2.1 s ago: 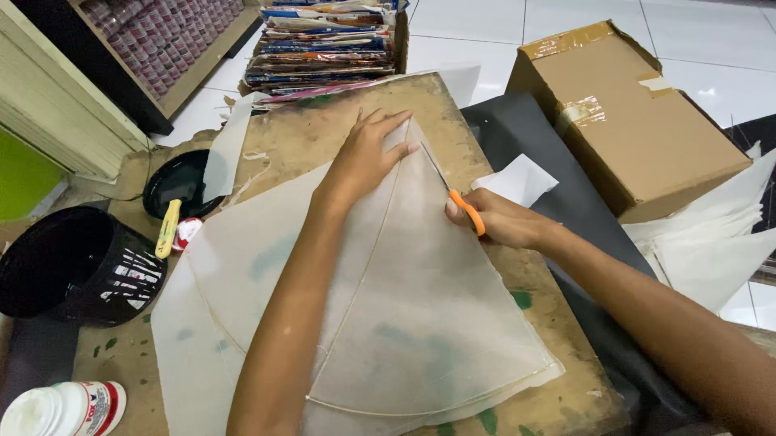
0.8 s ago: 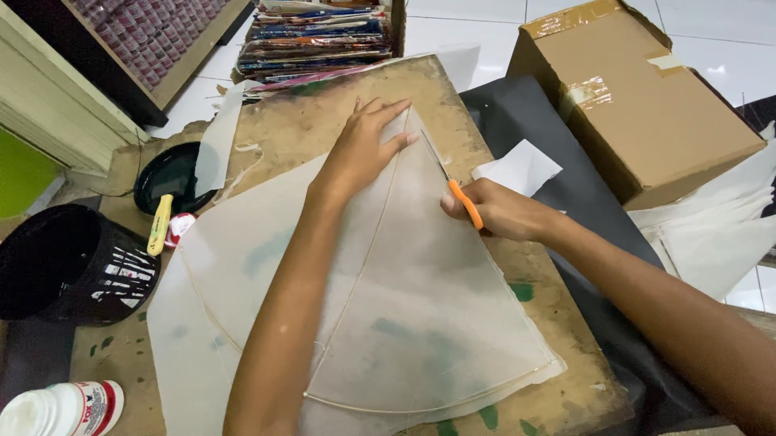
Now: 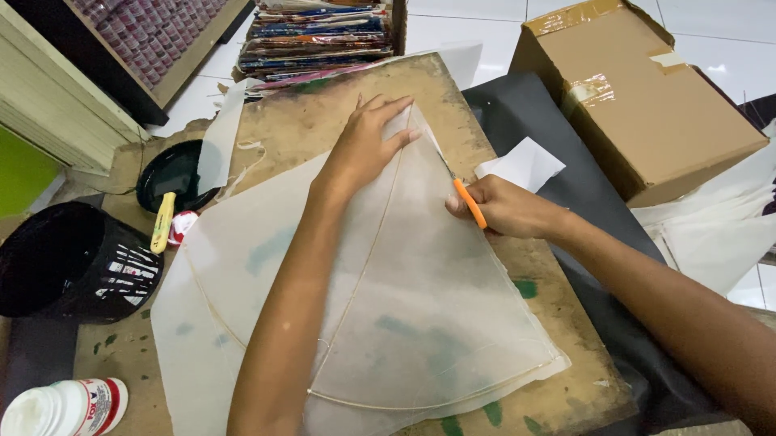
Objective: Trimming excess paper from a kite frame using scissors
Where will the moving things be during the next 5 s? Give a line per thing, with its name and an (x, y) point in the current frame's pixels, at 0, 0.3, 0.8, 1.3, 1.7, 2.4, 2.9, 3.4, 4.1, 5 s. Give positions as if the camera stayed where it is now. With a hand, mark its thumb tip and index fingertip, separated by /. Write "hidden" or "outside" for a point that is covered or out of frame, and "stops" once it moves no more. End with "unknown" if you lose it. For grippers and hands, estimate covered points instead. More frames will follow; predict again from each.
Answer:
orange-handled scissors: (458, 184) (469, 178) (497, 203) (476, 186) (461, 185) (461, 181) stops
right hand: (440, 205)/(487, 226) (451, 189)/(484, 225) (491, 219)/(540, 256) (462, 213)/(502, 234) (449, 207)/(487, 226) (445, 202)/(490, 224) (441, 199)/(488, 219) (442, 199)/(487, 223) (447, 194)/(488, 220) (439, 200)/(486, 222)

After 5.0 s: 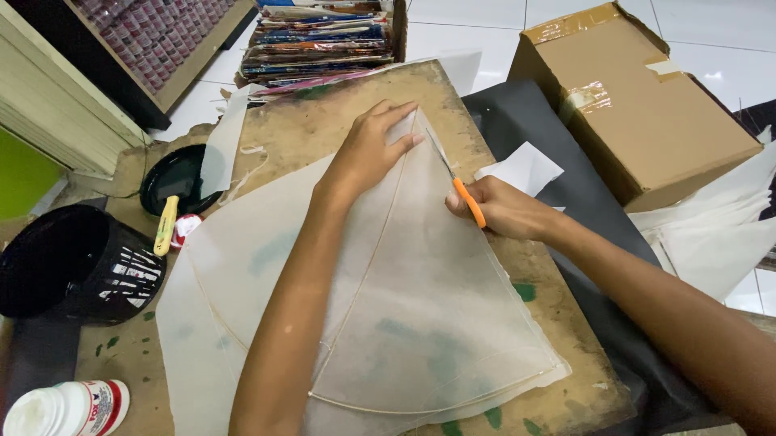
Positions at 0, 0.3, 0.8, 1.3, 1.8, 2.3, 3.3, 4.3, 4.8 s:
orange-handled scissors: (457, 183) (459, 182) (457, 182) (466, 184) (517, 154) (512, 211) (475, 301) (451, 273) (452, 280)
translucent white paper kite: (355, 300) (355, 300) (354, 300) (355, 300) (352, 313) (319, 378) (303, 378) stops
left hand: (416, 139)/(419, 103) (420, 138)/(421, 103) (416, 137)/(422, 102) (419, 142)/(423, 106) (419, 155)/(426, 120) (431, 214)/(438, 183) (416, 200)/(423, 172) (406, 210)/(411, 180) (400, 218)/(404, 187)
right hand: (440, 204)/(486, 226) (442, 201)/(483, 224) (438, 202)/(483, 225) (443, 198)/(486, 225) (499, 166)/(484, 179) (505, 267)/(487, 245) (474, 320)/(479, 354) (432, 287)/(463, 307) (427, 301)/(471, 332)

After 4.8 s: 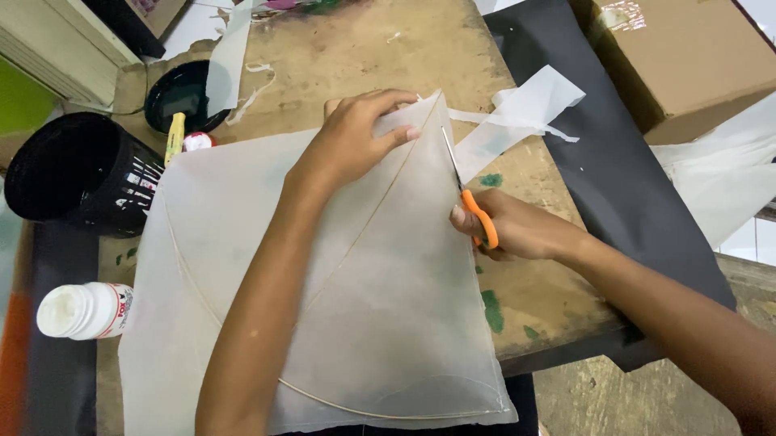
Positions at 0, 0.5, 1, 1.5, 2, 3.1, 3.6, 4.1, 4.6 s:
right hand: (440, 213)/(480, 245) (437, 203)/(472, 231) stops

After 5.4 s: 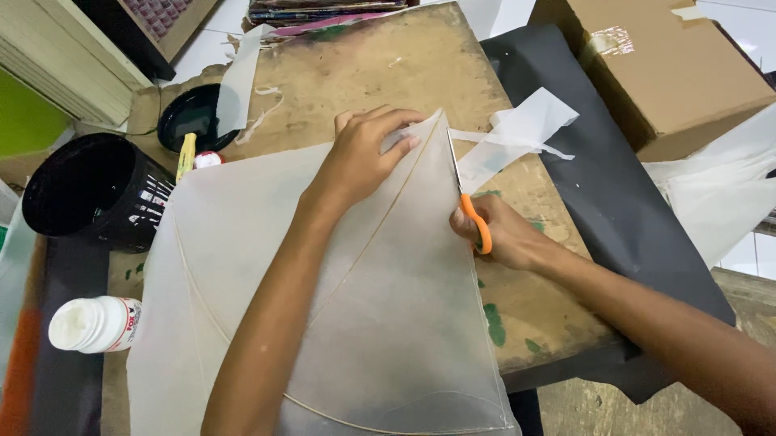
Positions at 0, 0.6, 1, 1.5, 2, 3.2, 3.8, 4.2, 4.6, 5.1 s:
orange-handled scissors: (464, 196) (463, 197) (462, 197) (463, 196) (466, 193) (466, 194) (464, 194) (471, 194) (495, 170) (476, 207)
right hand: (446, 218)/(472, 247) (443, 216)/(476, 247) (438, 220)/(477, 243) (444, 214)/(479, 240) (441, 213)/(478, 238) (440, 211)/(474, 237) (440, 213)/(478, 239) (446, 202)/(479, 240) (475, 173)/(483, 223) (458, 231)/(487, 259)

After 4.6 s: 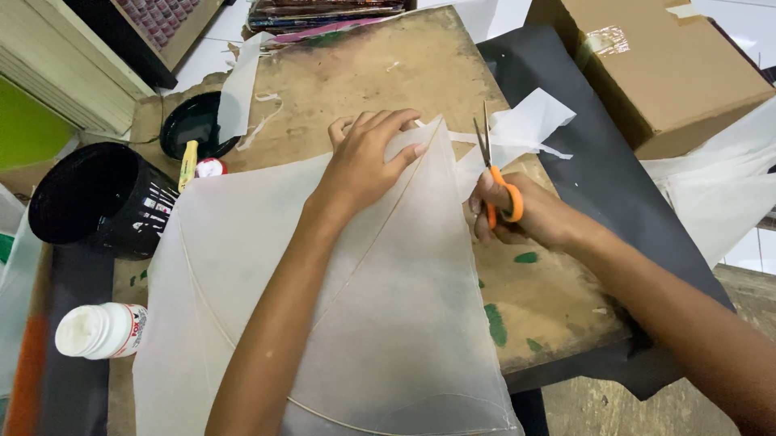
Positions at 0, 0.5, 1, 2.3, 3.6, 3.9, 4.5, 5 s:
orange-handled scissors: (492, 171) (474, 208) (468, 196) (466, 192) (470, 184) (472, 179) (478, 171) (486, 199)
left hand: (420, 147)/(421, 117) (424, 145)/(427, 121) (424, 144)/(428, 121) (424, 144)/(431, 123) (435, 148)/(446, 129) (438, 150)/(448, 132) (438, 153)/(451, 134) (414, 137)/(424, 118)
right hand: (472, 174)/(482, 223) (457, 232)/(487, 259) (444, 216)/(476, 242) (445, 210)/(481, 239) (449, 201)/(484, 232) (447, 200)/(484, 228) (452, 194)/(485, 218) (470, 217)/(492, 252)

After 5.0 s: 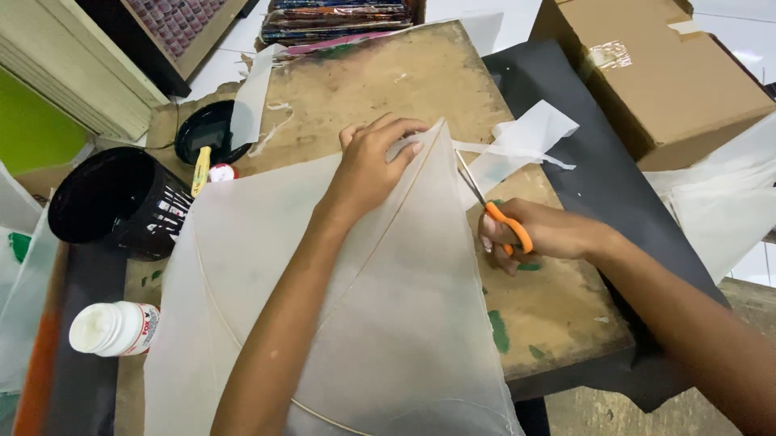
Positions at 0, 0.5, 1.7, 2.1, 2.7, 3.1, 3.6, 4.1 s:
orange-handled scissors: (490, 207) (474, 213) (475, 209) (473, 207) (473, 207) (472, 209) (466, 211) (466, 210)
right hand: (474, 224)/(495, 259) (454, 233)/(483, 260) (455, 229)/(481, 253) (450, 228)/(477, 250) (452, 225)/(481, 253) (450, 227)/(477, 256) (442, 231)/(478, 258) (443, 231)/(478, 257)

